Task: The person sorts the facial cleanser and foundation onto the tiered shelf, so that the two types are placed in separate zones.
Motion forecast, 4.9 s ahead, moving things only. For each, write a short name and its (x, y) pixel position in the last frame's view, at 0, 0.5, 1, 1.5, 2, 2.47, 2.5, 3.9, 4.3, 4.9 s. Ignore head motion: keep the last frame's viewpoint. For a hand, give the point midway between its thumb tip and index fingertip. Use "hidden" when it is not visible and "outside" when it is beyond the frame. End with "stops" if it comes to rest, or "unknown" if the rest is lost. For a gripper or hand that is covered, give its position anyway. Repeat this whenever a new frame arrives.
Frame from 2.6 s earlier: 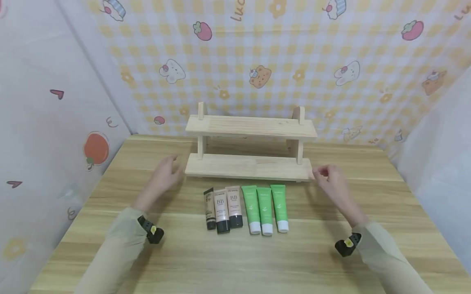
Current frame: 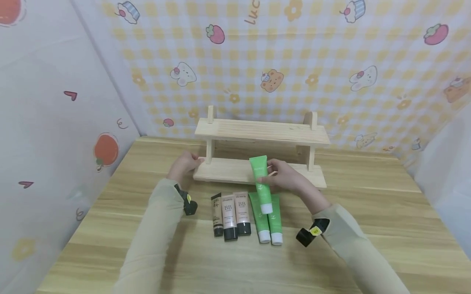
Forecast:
green facial cleanser tube: (262, 184) (254, 171) (248, 155) (238, 142) (232, 125) (226, 109) (226, 108) (220, 107) stops
right hand: (258, 174) (249, 162) (244, 146) (234, 131) (228, 116) (223, 101) (222, 100) (217, 100) (221, 101) (229, 113)

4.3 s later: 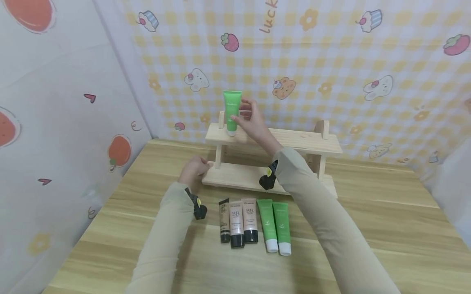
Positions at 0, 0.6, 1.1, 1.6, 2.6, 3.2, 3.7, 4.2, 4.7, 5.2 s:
green facial cleanser tube: (283, 228) (283, 228) (283, 228) (283, 228) (283, 228) (282, 226) (284, 225) (279, 215) (278, 205) (276, 195)
right hand: (234, 106) (241, 119) (253, 135) (256, 162) (277, 208) (278, 217) (278, 213) (273, 203) (270, 191) (269, 182)

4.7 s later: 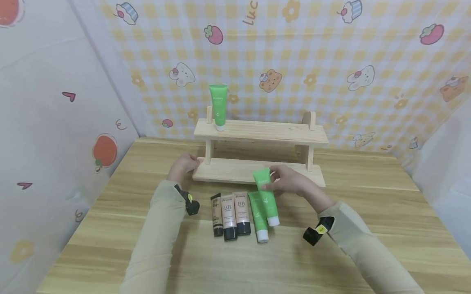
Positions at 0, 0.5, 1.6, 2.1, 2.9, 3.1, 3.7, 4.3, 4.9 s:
green facial cleanser tube: (267, 197) (265, 187) (260, 153) (262, 133) (261, 111) stops
right hand: (259, 184) (258, 176) (256, 143) (260, 121) (259, 99) (261, 97) (260, 98) (265, 114) (267, 136)

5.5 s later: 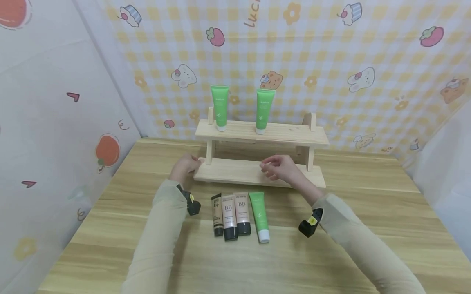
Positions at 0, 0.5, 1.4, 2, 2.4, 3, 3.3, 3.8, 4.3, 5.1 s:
green facial cleanser tube: (261, 216) (261, 216) (258, 216) (261, 215) (263, 207) (268, 196) (271, 184) (277, 172) (286, 156) (300, 132)
right hand: (259, 165) (259, 193) (251, 207) (255, 204) (257, 196) (264, 186) (268, 174) (276, 162) (288, 148) (303, 122)

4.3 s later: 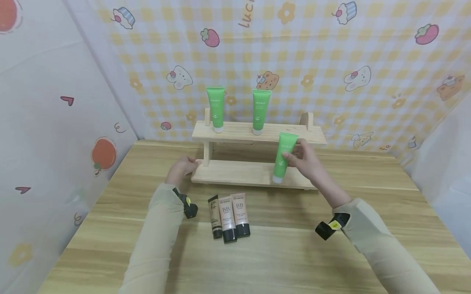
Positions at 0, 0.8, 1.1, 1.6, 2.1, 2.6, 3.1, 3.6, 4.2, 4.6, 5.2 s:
green facial cleanser tube: (283, 157) (296, 132) (300, 124) (303, 111) stops
right hand: (284, 149) (299, 122) (302, 114) (305, 99) (303, 101) (300, 105) (301, 120) (292, 141) (278, 163) (260, 181) (244, 201)

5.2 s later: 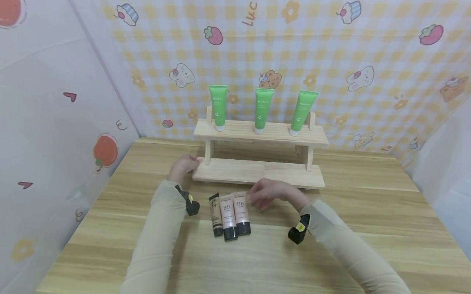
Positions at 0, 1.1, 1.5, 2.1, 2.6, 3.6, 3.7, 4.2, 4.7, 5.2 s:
pink BB cream tube with black cap: (241, 213) (241, 212) (243, 204) (240, 191) (232, 176) (219, 156) stops
right hand: (245, 200) (236, 206) (237, 199) (233, 185) (228, 172) (216, 153) (216, 153) (214, 155) (222, 161) (225, 186)

